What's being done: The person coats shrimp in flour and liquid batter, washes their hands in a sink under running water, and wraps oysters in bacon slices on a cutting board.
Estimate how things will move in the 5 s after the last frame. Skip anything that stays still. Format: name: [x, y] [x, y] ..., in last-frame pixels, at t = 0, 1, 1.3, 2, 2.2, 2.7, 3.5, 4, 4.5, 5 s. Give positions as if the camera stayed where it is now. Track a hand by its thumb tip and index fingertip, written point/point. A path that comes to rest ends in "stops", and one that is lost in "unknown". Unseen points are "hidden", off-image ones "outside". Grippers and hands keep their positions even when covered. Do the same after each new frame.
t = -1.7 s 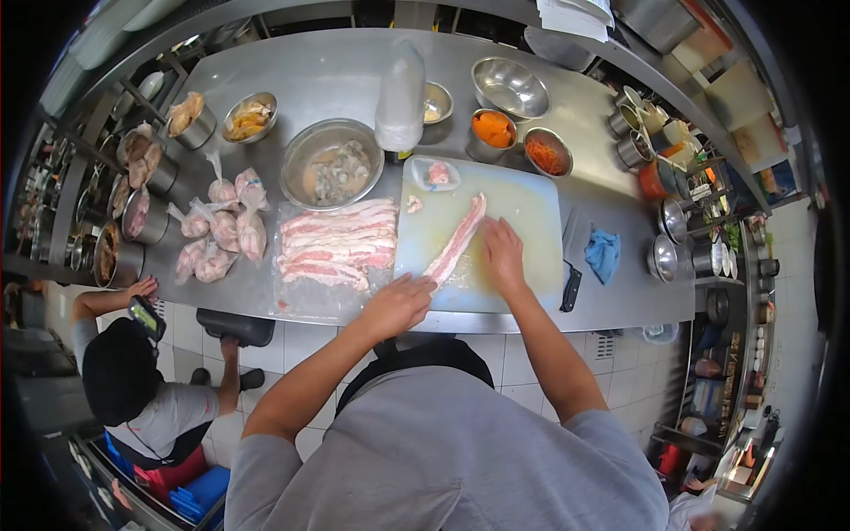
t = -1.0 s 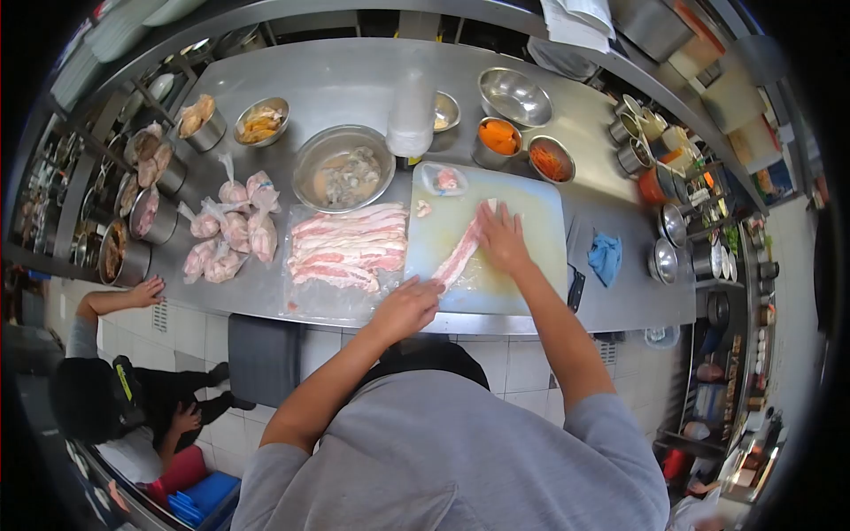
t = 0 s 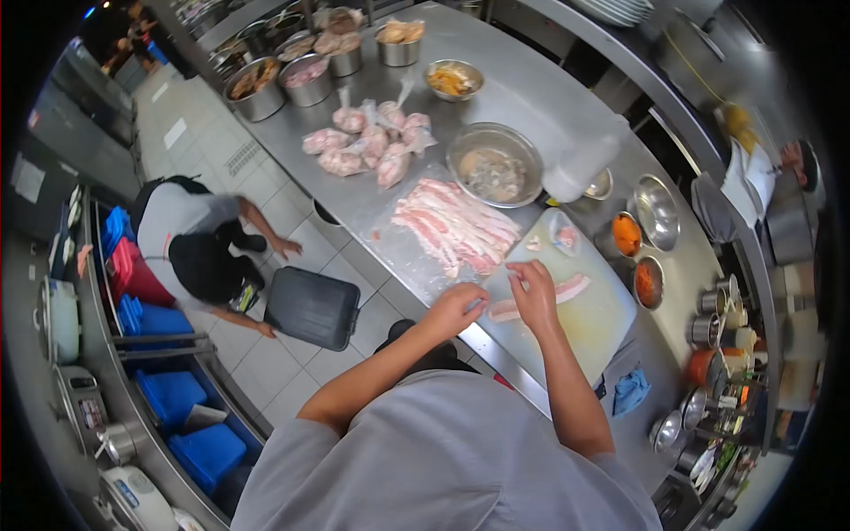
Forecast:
bacon slice: [547, 296] [547, 296] [547, 296] [547, 296] [557, 293] [563, 303] [568, 295] stops
raw oyster: hidden hidden [478, 162] [544, 275] [539, 301] [508, 313] [516, 311] [514, 314] hidden hidden
left hand: [485, 304]/[486, 296] [417, 267]/[419, 264] [404, 269]/[406, 266] [481, 299]/[486, 288] [504, 312]/[503, 298] [497, 315]/[490, 307] [508, 308]/[519, 304] [506, 311]/[515, 306] [515, 308]/[529, 301] [512, 306]/[521, 300]
right hand: [514, 277]/[514, 265] [487, 163]/[484, 150] [481, 161]/[484, 151] [548, 280]/[552, 273] [542, 311]/[549, 299] [510, 326]/[515, 318] [519, 316]/[525, 313] [511, 323]/[521, 316] [525, 315]/[532, 310] [519, 320]/[529, 312]

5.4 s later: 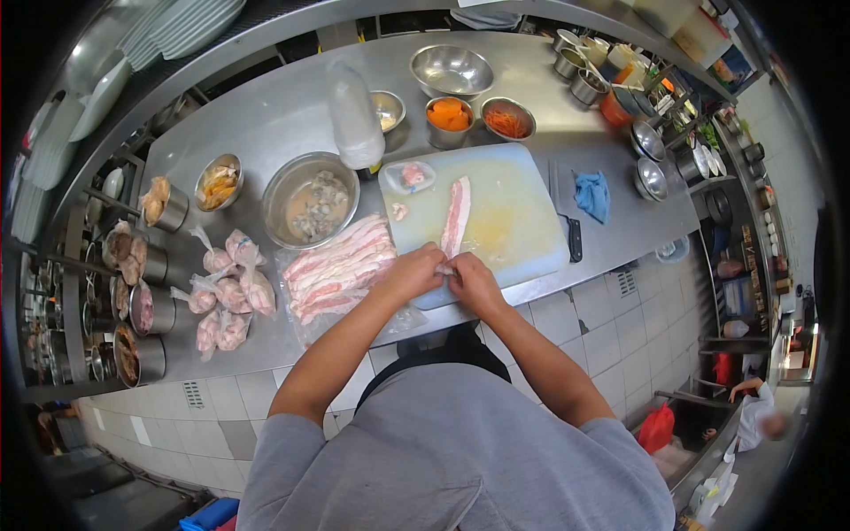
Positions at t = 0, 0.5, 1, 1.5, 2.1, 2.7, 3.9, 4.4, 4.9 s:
bacon slice: [457, 222] [459, 218] [458, 219] [458, 219] [459, 220] [458, 215] [459, 208] [460, 202] [461, 200]
left hand: [439, 274]/[441, 261] [446, 264]/[446, 252] [447, 260]/[444, 251] [441, 263]/[445, 251] [443, 264]/[445, 256] [447, 250]/[448, 238] [450, 243]/[453, 230] [452, 226]/[452, 218] [455, 214]/[457, 202]
right hand: [454, 276]/[451, 262] [455, 261]/[455, 254] [458, 266]/[456, 254] [460, 266]/[455, 251] [460, 267]/[456, 256] [464, 244]/[464, 234] [465, 242]/[460, 233] [465, 233]/[464, 222] [469, 208]/[469, 199]

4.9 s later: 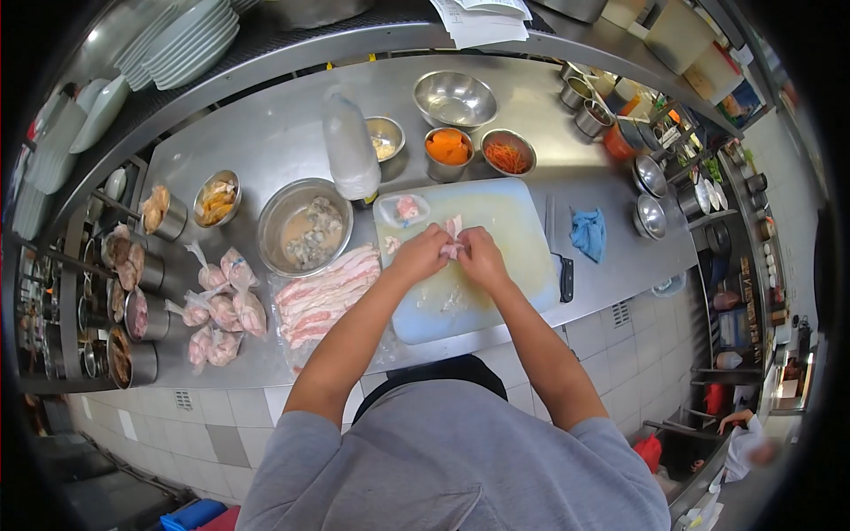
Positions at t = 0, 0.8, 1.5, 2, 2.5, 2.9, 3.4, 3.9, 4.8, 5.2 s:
bacon slice: [453, 240] [452, 241] [449, 223] [446, 230] [426, 241] [400, 197] [390, 215] [396, 213] [407, 211] [407, 211]
left hand: [446, 254]/[449, 241] [451, 245]/[451, 229] [443, 239]/[433, 231] [426, 245]/[427, 240] [407, 248]/[403, 238] [390, 212]/[383, 201] [384, 222]/[374, 202] [382, 221]/[373, 198] [336, 290]/[336, 285] [281, 331]/[278, 329]
right hand: [460, 247]/[461, 239] [458, 238]/[458, 230] [456, 227]/[453, 216] [445, 223]/[440, 214] [422, 231]/[415, 226] [393, 194]/[396, 184] [391, 210]/[386, 203] [391, 219]/[382, 210] [463, 295]/[462, 286] [379, 317]/[375, 307]

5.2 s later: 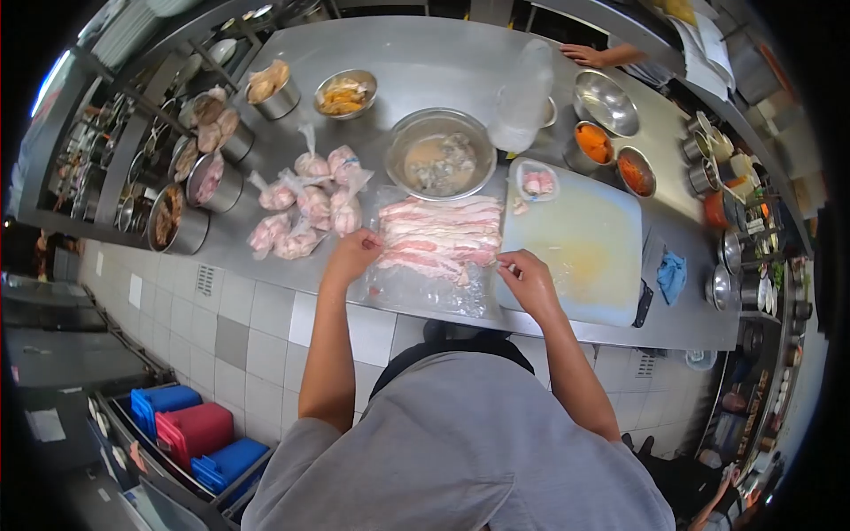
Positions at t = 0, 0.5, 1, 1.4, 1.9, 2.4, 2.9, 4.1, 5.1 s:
bacon slice: [424, 264] [415, 264] [442, 279] [509, 283] [554, 247] [555, 235] [541, 245] [558, 210] [558, 210]
left hand: [380, 245]/[377, 242] [363, 248]/[362, 244] [426, 278]/[441, 264] [496, 288]/[503, 280] [546, 266]/[546, 248] [536, 267]/[539, 254] [531, 267]/[533, 259] [526, 265]/[528, 264] [525, 266]/[525, 266]
right hand: [501, 268]/[501, 257] [454, 269]/[457, 258] [456, 282]/[452, 266] [538, 249]/[534, 232] [583, 208]/[578, 202] [589, 206]/[587, 199] [548, 203]/[544, 185] [438, 187]/[433, 185] [434, 163]/[424, 160]

